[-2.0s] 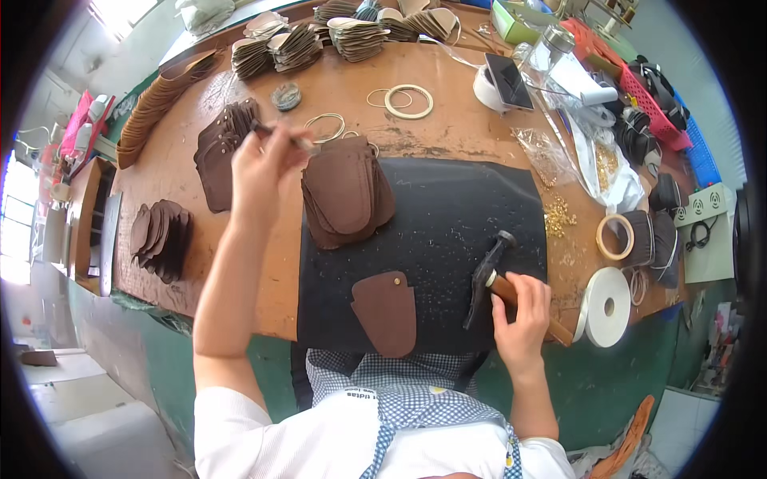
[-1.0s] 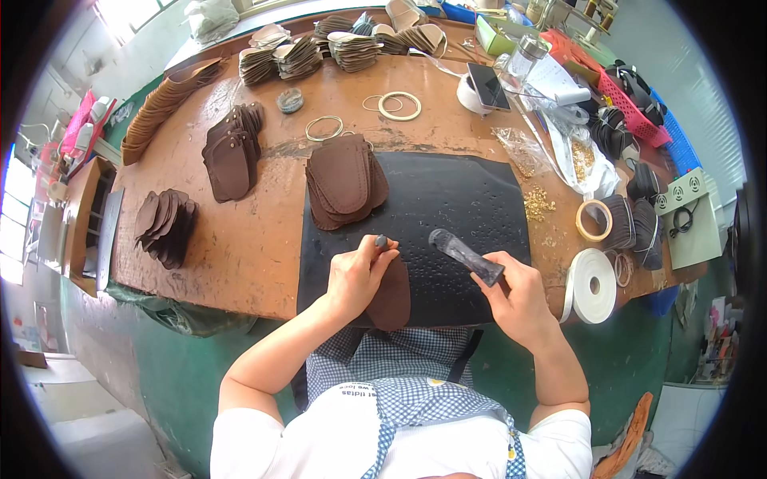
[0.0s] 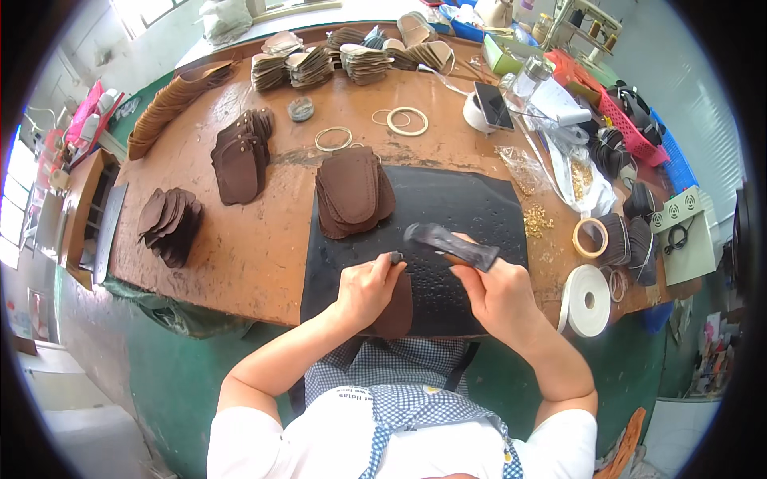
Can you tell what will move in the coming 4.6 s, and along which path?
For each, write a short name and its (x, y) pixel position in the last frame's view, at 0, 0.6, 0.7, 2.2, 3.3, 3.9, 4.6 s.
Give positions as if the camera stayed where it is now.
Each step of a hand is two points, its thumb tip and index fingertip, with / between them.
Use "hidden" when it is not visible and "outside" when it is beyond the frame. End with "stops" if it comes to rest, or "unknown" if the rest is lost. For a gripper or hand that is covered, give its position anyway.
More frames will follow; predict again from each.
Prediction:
hammer with wooden handle: (465, 257) (494, 277) (494, 276) (503, 282) stops
metal rivet setting punch: (395, 259) (369, 272) (369, 272) hidden (370, 269) (373, 277) (381, 288)
brown leather piece: (394, 305) (407, 298) (408, 298) (240, 178) stops
brown leather piece: (351, 187) (351, 187) (351, 187) (353, 185) (391, 305) (388, 311) (393, 315)
left hand: (401, 262)/(392, 259) (381, 282)/(367, 269) (382, 282)/(368, 268) (334, 171)/(327, 153) (391, 286)/(391, 280) (393, 290)/(394, 283) (399, 293)/(401, 283)
right hand: (453, 271)/(452, 244) (500, 272)/(503, 261) (500, 271)/(502, 260) (540, 241)/(542, 239) (450, 270)/(442, 260) (414, 290)/(412, 282) (412, 293)/(416, 283)

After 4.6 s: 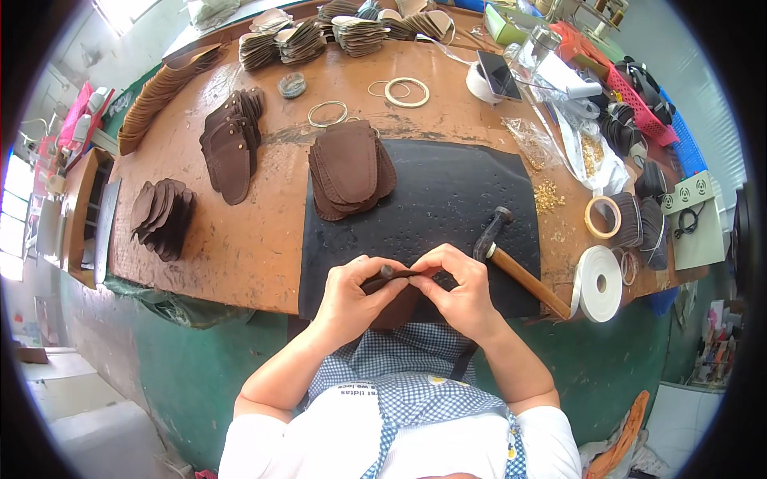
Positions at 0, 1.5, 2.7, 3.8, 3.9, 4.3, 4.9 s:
metal rivet setting punch: (381, 275) (381, 270) (375, 264) (376, 315) (377, 321) (371, 315) (373, 271)
left hand: (401, 281)/(402, 269) (400, 277)/(402, 268) (397, 275)/(397, 270) (400, 312)/(404, 298) (400, 316)/(404, 303) (403, 316)/(404, 305) (404, 289)/(398, 280)
right hand: (415, 279)/(418, 270) (417, 275)/(418, 267) (412, 276)/(415, 269) (419, 308)/(422, 304) (420, 314)/(423, 311) (418, 309)/(424, 306) (416, 288)/(416, 273)

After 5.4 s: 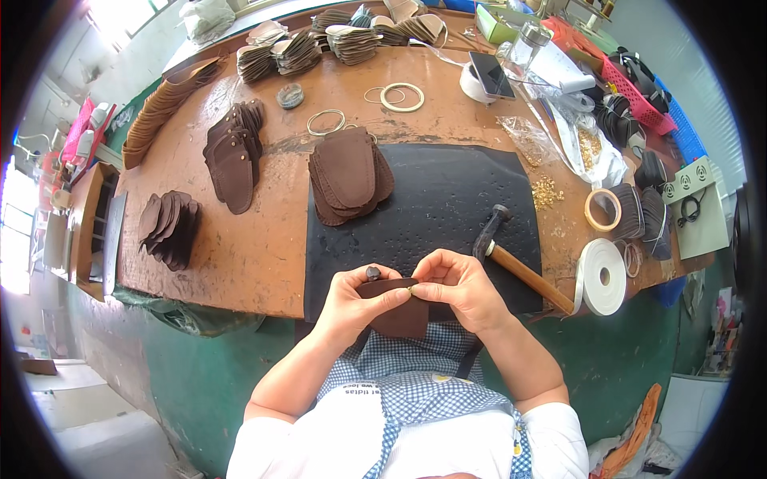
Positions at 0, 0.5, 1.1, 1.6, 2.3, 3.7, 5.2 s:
metal rivet setting punch: (373, 274) (375, 277) (375, 275) (340, 259) hidden hidden (347, 250)
brown leather piece: (398, 309) (397, 309) (402, 308) (384, 251) (376, 249) (379, 253) (403, 291)
left hand: (406, 295)/(399, 285) (402, 293)/(399, 286) (400, 289)/(396, 286) (368, 244)/(369, 241) (379, 304)/(400, 279) (389, 306)/(403, 280) (360, 254)/(359, 243)
right hand: (416, 289)/(417, 275) (413, 294)/(417, 279) (413, 291)/(416, 262) (514, 197)/(513, 196) (540, 174)/(546, 171) (410, 270)/(408, 264) (516, 270)/(522, 257)

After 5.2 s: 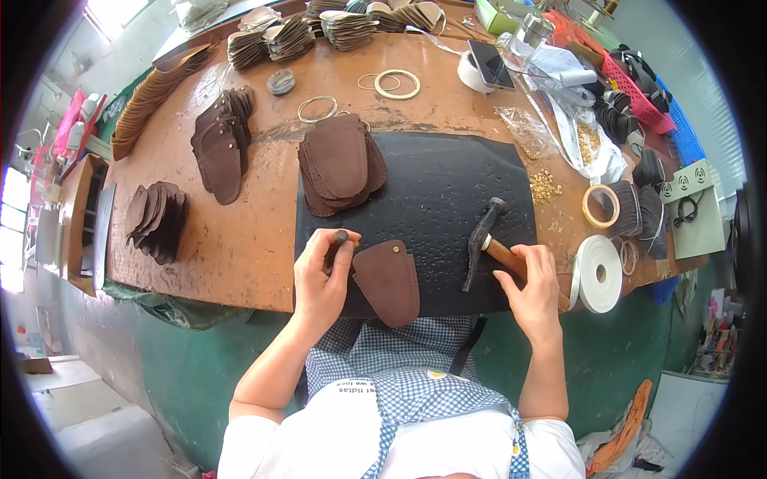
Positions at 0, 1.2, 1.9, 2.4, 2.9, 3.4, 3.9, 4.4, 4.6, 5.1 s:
hammer with wooden handle: (503, 255) (463, 281) (462, 280) (464, 279) (462, 279) (452, 249) (472, 242) (505, 259) stops
metal rivet setting punch: (337, 243) (378, 250) (369, 243) (343, 238) (381, 240) (394, 242) (391, 239) (354, 256) (363, 265) hidden
brown leather piece: (388, 281) (388, 281) (388, 281) (388, 281) (388, 281) (388, 281) (388, 281) (391, 286) (397, 294) (237, 174)
left hand: (350, 247)/(349, 236) (386, 254)/(390, 245) (382, 248)/(384, 239) (361, 244)/(362, 235) (394, 247)/(389, 239) (403, 250)/(396, 241) (396, 245)/(391, 239) (367, 271)/(353, 255) (371, 276)/(361, 265) (226, 153)/(213, 150)
right hand: (511, 265)/(518, 252) (462, 288)/(466, 284) (460, 288)/(467, 286) (459, 292)/(463, 278) (461, 289)/(465, 278) (469, 271)/(459, 237) (471, 259)/(467, 223) (537, 230)/(539, 227) (547, 210)/(547, 208) (540, 203)/(539, 198)

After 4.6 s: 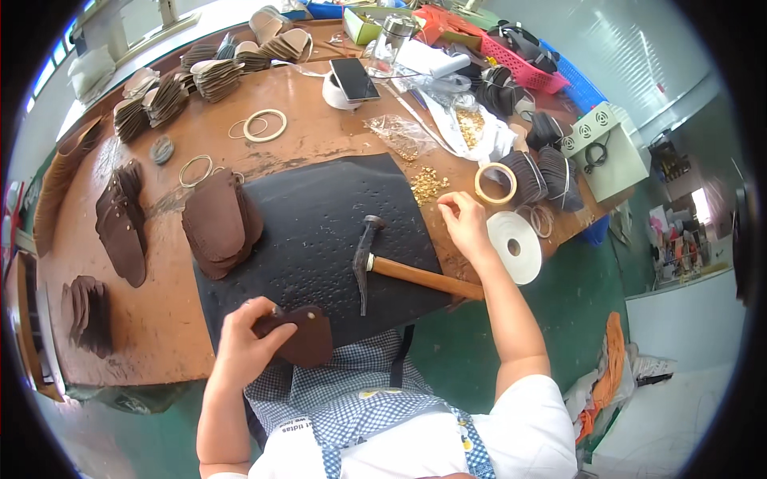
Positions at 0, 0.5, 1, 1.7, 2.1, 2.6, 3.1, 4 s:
metal rivet setting punch: (268, 314) hidden hidden (267, 298) (275, 309) (285, 319) (274, 299) (281, 300)
brown leather piece: (301, 335) (141, 253) (131, 253) stops
brown leather piece: (217, 220) (217, 220) (224, 222) (307, 326) (306, 337) stops
left hand: (279, 323)/(266, 314) (127, 233)/(117, 233) (214, 210)/(200, 190) (298, 302)/(300, 291) (299, 312)/(302, 302) (301, 319)/(300, 305) (301, 307)/(302, 300) (305, 312)/(305, 305)
right hand: (441, 204)/(441, 202) (433, 199)/(431, 195) (436, 196)/(433, 188) (327, 296)/(323, 291) (311, 307)/(308, 298) (319, 314)/(319, 305) (318, 308)/(313, 297) (323, 309)/(316, 304)

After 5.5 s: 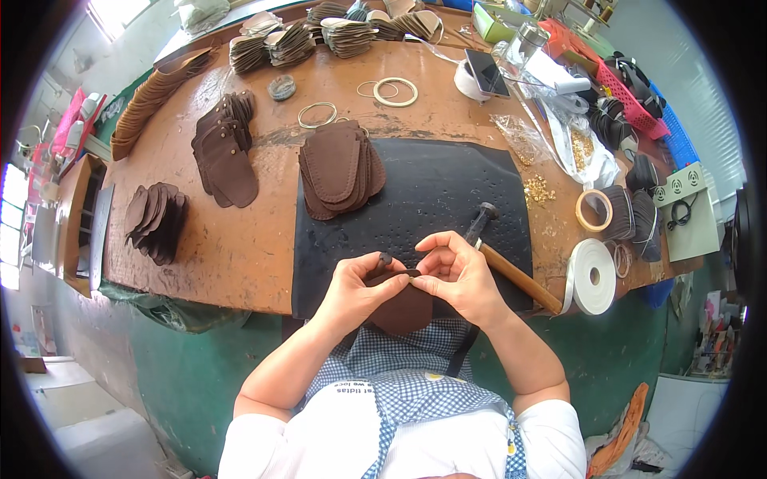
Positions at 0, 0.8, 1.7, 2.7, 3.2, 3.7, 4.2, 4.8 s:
brown leather piece: (401, 304) (401, 300) (404, 304) (383, 216) (375, 247) stops
left hand: (404, 276)/(401, 273) (404, 271)/(400, 273) (404, 270)/(399, 273) (374, 275)/(396, 253) (368, 305)/(393, 280) (379, 304)/(399, 274) (377, 303)/(396, 281) (370, 307)/(392, 283)
right hand: (414, 284)/(418, 248) (411, 281)/(418, 241) (416, 275)/(421, 238) (526, 166)/(530, 166) (523, 172)/(527, 174) (422, 258)/(417, 258) (403, 272)/(400, 270) (402, 275)/(400, 271)

